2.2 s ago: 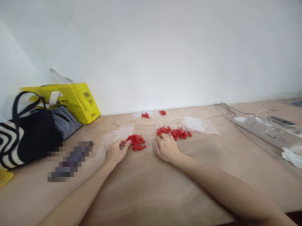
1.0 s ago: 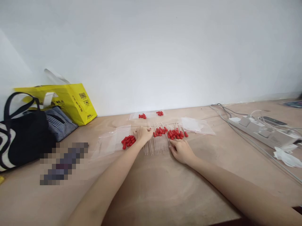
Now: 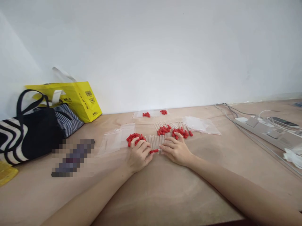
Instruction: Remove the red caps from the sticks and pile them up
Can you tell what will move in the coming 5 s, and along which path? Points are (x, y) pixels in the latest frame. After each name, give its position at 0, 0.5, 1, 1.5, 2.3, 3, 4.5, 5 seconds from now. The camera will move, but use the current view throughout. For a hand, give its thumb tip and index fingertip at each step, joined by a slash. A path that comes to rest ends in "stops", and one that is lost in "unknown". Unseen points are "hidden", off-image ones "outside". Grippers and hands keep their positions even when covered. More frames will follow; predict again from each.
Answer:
red cap: (155, 151) (157, 150) (157, 152) (143, 141) (123, 140) hidden hidden hidden
clear stick: (161, 150) (161, 149) (162, 151) (164, 144) (168, 142) hidden hidden hidden
left hand: (153, 152)/(152, 153) (156, 150)/(160, 148) (152, 152)/(159, 153) (141, 142)/(143, 140) (127, 139)/(125, 140) (134, 140)/(133, 142) (154, 150)/(159, 145) (154, 151)/(159, 150)
right hand: (163, 152)/(160, 149) (165, 149)/(159, 149) (166, 151)/(161, 152) (172, 145)/(166, 142) (169, 140)/(167, 142) (182, 130)/(184, 134) (166, 147)/(159, 147) (164, 149)/(159, 150)

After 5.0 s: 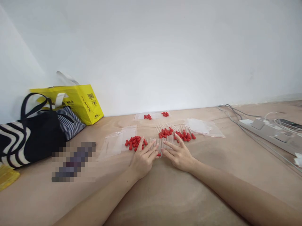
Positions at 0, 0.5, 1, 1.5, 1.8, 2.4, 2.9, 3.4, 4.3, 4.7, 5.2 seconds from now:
red cap: (159, 154) (158, 155) (142, 141) (127, 136) (124, 141) hidden hidden hidden hidden hidden hidden
clear stick: (163, 154) (163, 154) (174, 135) (171, 142) (167, 147) hidden hidden hidden hidden hidden hidden
red cap: hidden hidden hidden hidden hidden hidden (157, 128) (159, 152) (160, 156) (150, 153) (128, 138)
clear stick: hidden hidden hidden hidden hidden hidden (163, 123) (165, 151) (164, 154) (166, 151) (177, 138)
left hand: (156, 155)/(161, 153) (153, 155)/(160, 156) (141, 142)/(144, 139) (128, 140)/(126, 138) (129, 139)/(127, 140) (167, 135)/(165, 131) (157, 132)/(158, 130) (154, 154)/(157, 153) (155, 154)/(161, 157) (149, 152)/(155, 153) (128, 140)/(127, 135)
right hand: (167, 153)/(161, 153) (166, 154)/(163, 155) (178, 141)/(173, 135) (173, 142)/(168, 142) (167, 147)/(167, 147) (181, 141)/(179, 143) (180, 142)/(177, 142) (168, 154)/(162, 150) (168, 154)/(163, 155) (172, 151)/(167, 151) (183, 143)/(176, 139)

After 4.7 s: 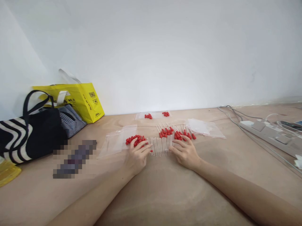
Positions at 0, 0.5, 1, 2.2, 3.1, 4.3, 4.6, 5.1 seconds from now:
red cap: (151, 151) (128, 136) (127, 136) hidden hidden hidden hidden hidden
clear stick: (167, 150) (177, 137) (173, 141) hidden hidden hidden hidden hidden
red cap: hidden hidden hidden (177, 136) (156, 148) (159, 152) (156, 149) (132, 137)
clear stick: hidden hidden hidden hidden (162, 146) (163, 151) (163, 148) (173, 135)
left hand: (150, 151)/(156, 152) (129, 138)/(128, 134) (130, 137)/(128, 138) (153, 147)/(155, 148) (156, 150)/(157, 149) (153, 151)/(160, 152) (150, 151)/(158, 151) (134, 138)/(135, 134)
right hand: (173, 150)/(168, 150) (183, 142)/(177, 139) (175, 140)/(171, 141) (180, 136)/(177, 135) (169, 148)/(162, 146) (168, 150)/(165, 152) (169, 149)/(166, 151) (176, 141)/(170, 133)

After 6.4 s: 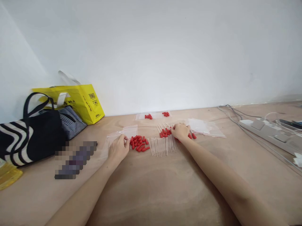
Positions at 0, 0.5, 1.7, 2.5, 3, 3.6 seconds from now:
red cap: (174, 127) (159, 143) (160, 150) (160, 153) (152, 147) (141, 138)
clear stick: hidden (166, 143) (164, 150) (164, 152) (166, 148) (173, 140)
left hand: (128, 140)/(127, 141) (163, 139)/(165, 145) (158, 150)/(162, 148) (155, 152)/(161, 154) (149, 147)/(154, 148) (141, 140)/(143, 138)
right hand: (172, 128)/(174, 130) (165, 143)/(166, 149) (167, 151)/(162, 149) (168, 151)/(165, 152) (172, 150)/(167, 149) (174, 140)/(170, 139)

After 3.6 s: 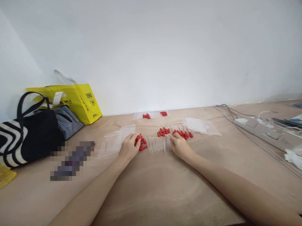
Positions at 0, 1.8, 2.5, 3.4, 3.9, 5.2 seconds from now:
red cap: hidden hidden (158, 140) (157, 149) (157, 151) (125, 134)
clear stick: hidden hidden (163, 133) (161, 147) (162, 150) (171, 133)
left hand: (138, 139)/(141, 137) (155, 143)/(156, 144) (157, 142)/(158, 140) (157, 149)/(160, 146) (156, 149)/(159, 150) (127, 137)/(125, 132)

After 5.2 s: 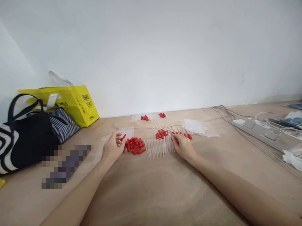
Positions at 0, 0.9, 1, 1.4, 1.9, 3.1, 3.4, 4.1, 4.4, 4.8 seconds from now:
red cap: (123, 137) (117, 142) (116, 142) hidden hidden hidden hidden hidden hidden hidden
clear stick: (170, 136) (166, 146) (166, 146) hidden hidden hidden hidden hidden hidden hidden
red cap: hidden hidden hidden (179, 134) (179, 132) (152, 150) (153, 151) (148, 149) (141, 143) (122, 137)
clear stick: hidden hidden hidden hidden hidden (157, 149) (157, 150) (161, 149) (171, 135) (170, 136)
left hand: (125, 140)/(122, 136) (123, 140)/(121, 143) (122, 139)/(119, 142) (123, 139)/(119, 139) (148, 152)/(148, 153) (152, 150)/(153, 150) (151, 151)/(154, 150) (145, 151)/(153, 151) (141, 144)/(143, 140) (122, 139)/(123, 137)
right hand: (174, 138)/(170, 138) (165, 144)/(167, 145) (167, 142)/(169, 143) (175, 133)/(176, 134) (177, 132)/(177, 134) (163, 149)/(156, 147) (161, 152)/(155, 149) (165, 149)/(164, 151) (174, 139)/(169, 136) (173, 141)/(167, 138)

